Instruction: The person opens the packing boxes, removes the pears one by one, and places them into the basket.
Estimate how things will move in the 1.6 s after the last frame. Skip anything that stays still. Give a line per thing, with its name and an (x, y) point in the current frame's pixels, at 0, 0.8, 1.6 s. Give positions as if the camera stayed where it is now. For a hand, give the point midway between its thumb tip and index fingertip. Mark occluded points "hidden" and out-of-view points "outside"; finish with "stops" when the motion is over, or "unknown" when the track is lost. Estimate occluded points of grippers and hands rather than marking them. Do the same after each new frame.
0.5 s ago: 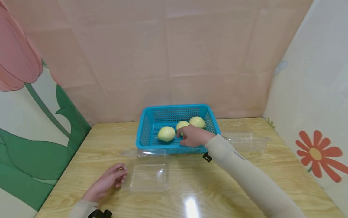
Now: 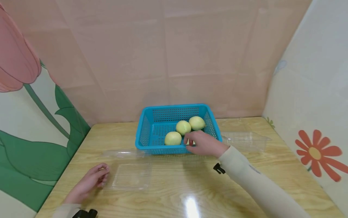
clear plastic clamshell box: (128, 171) (114, 169) (119, 154)
left hand: (116, 170) (100, 169) (107, 155)
right hand: (192, 147) (196, 158) (196, 164)

